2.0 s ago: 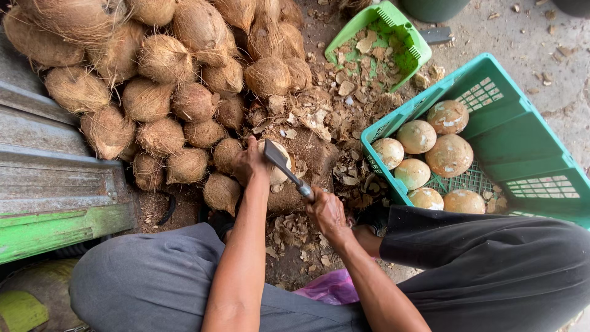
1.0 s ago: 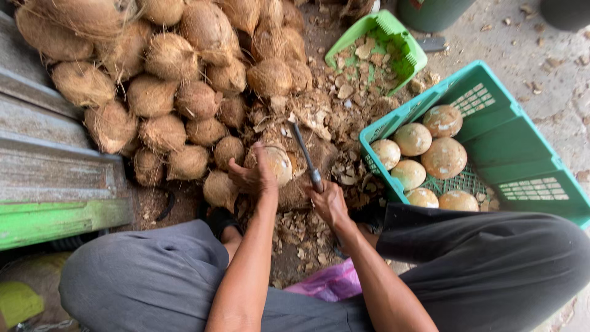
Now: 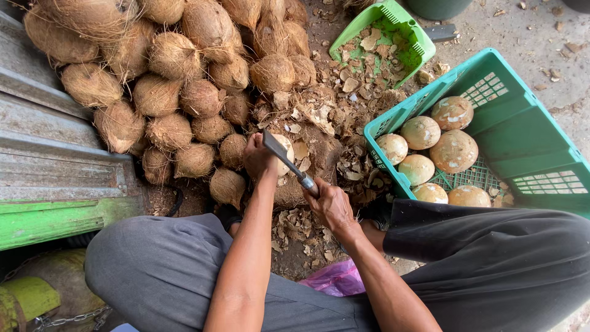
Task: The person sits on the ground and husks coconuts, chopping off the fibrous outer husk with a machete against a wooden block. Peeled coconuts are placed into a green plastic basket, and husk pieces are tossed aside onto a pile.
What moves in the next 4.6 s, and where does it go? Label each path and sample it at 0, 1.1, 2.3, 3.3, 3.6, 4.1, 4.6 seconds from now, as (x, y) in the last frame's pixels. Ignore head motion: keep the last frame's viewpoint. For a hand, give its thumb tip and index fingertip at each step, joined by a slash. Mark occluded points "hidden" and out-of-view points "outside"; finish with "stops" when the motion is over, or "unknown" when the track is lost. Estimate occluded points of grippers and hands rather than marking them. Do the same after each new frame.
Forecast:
partly peeled coconut: (275, 154) (273, 156) (278, 162) (250, 152) (252, 148) (241, 137) (279, 154)
machete: (301, 175) (311, 169) (315, 167) (304, 179) (379, 140) (341, 152) (327, 160)
left hand: (254, 135)/(266, 143) (257, 137)/(265, 143) (267, 146)/(259, 140) (253, 139)/(216, 135) (246, 134)/(216, 131) (233, 125)/(207, 118) (287, 142)/(265, 134)
right hand: (308, 189)/(313, 193) (303, 186)/(312, 197) (310, 186)/(318, 197) (306, 199)/(313, 201) (359, 157)/(361, 165) (339, 169)/(344, 168) (318, 178)/(326, 181)

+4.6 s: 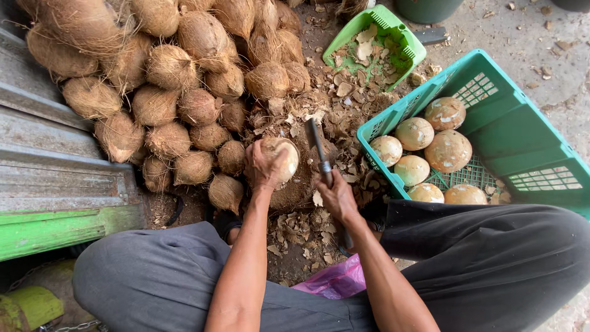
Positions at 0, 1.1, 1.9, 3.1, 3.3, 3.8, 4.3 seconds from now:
partly peeled coconut: (277, 160) (283, 163) (283, 166) (287, 167) (288, 166) (283, 165) (281, 164)
machete: (324, 164) (318, 171) (311, 168) (317, 171) (330, 166) (323, 174) (320, 170)
left hand: (285, 148)/(263, 140) (276, 139)/(279, 146) (272, 141)/(275, 148) (276, 144)/(275, 149) (279, 147)/(278, 152) (291, 146)/(273, 147) (273, 145)/(270, 151)
right hand: (317, 182)/(325, 185) (314, 186)/(314, 192) (306, 186)/(318, 198) (312, 191)/(322, 201) (319, 188)/(327, 201) (317, 193)/(325, 201) (311, 187)/(322, 198)

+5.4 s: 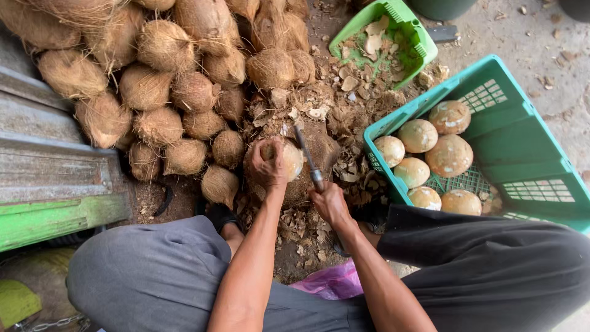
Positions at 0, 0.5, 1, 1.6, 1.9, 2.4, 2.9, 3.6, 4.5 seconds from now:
partly peeled coconut: (281, 160) (277, 157) (278, 160) (271, 157) (269, 156) (271, 155) stops
machete: (313, 171) (324, 159) (311, 165) (318, 166) (333, 153) (316, 164) (324, 158) (300, 168) (313, 158)
left hand: (276, 141)/(270, 147) (268, 137)/(264, 146) (268, 140)/(263, 153) (275, 139)/(252, 149) (277, 140)/(252, 134) (267, 133)/(266, 136) (261, 136)/(265, 139) (258, 136)/(260, 140) (261, 138)/(265, 141)
right hand: (309, 185)/(317, 198) (312, 178)/(321, 193) (308, 184)/(316, 198) (313, 185)/(317, 193) (321, 170)/(327, 181) (307, 182)/(315, 193) (306, 179)/(316, 195) (297, 183)/(305, 195) (303, 175)/(311, 189)

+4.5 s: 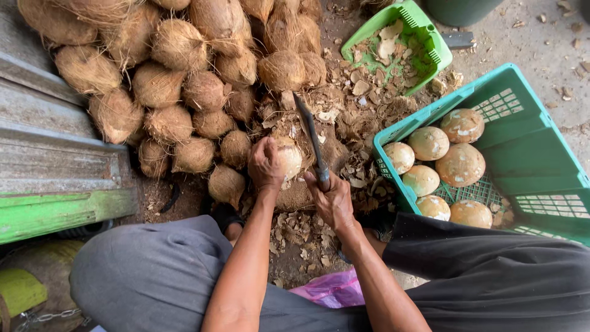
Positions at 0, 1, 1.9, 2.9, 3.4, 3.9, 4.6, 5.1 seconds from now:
machete: (320, 160) (326, 160) (313, 173) (315, 169) (321, 168) (324, 164) (305, 171) (310, 172)
left hand: (269, 139)/(273, 141) (273, 139)/(272, 140) (269, 140)/(269, 140) (271, 134)/(259, 138) (271, 139)/(256, 145) (265, 137)/(258, 148) (262, 135)/(259, 152) (262, 133)/(252, 142)
right hand: (310, 177)/(317, 192) (312, 181)/(321, 196) (309, 191)/(312, 201) (311, 188)/(315, 198) stops

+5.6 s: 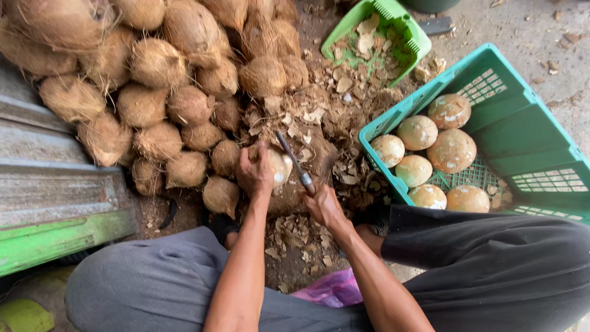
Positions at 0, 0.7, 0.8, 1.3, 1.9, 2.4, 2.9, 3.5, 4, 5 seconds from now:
machete: (302, 175) (303, 176) (308, 170) (304, 172) (304, 178) (305, 175) (309, 170) (315, 173) (322, 162) (311, 174)
right hand: (300, 190)/(310, 198) (301, 192)/(312, 201) (304, 192)/(313, 199) (299, 193)/(311, 203) (300, 195)/(309, 203) (298, 196)/(306, 198) (303, 189)/(312, 195) (313, 185)/(318, 197) (314, 178)/(322, 192) (303, 189)/(320, 200)

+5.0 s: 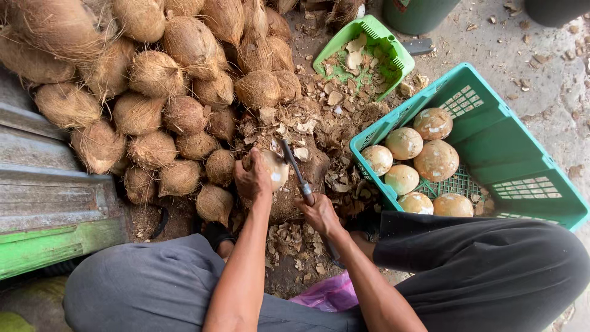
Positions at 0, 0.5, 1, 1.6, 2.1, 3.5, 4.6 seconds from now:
partly peeled coconut: (267, 171) (266, 172) (269, 173) (265, 165) (247, 173) (268, 171) (266, 172)
machete: (303, 184) (302, 184) (304, 186) (308, 179) (304, 169) (309, 176) (302, 179)
left hand: (252, 149)/(246, 164) (250, 154)/(251, 168) (256, 154)/(252, 167) (257, 143)/(246, 149) (252, 160)/(235, 150) (258, 153)/(264, 162) (259, 155)/(262, 164)
right hand: (296, 199)/(312, 210) (302, 199)/(310, 212) (300, 206)/(306, 215) (306, 200)/(322, 206) (306, 186)/(308, 194) (304, 195)/(308, 197) (295, 193)/(306, 203)

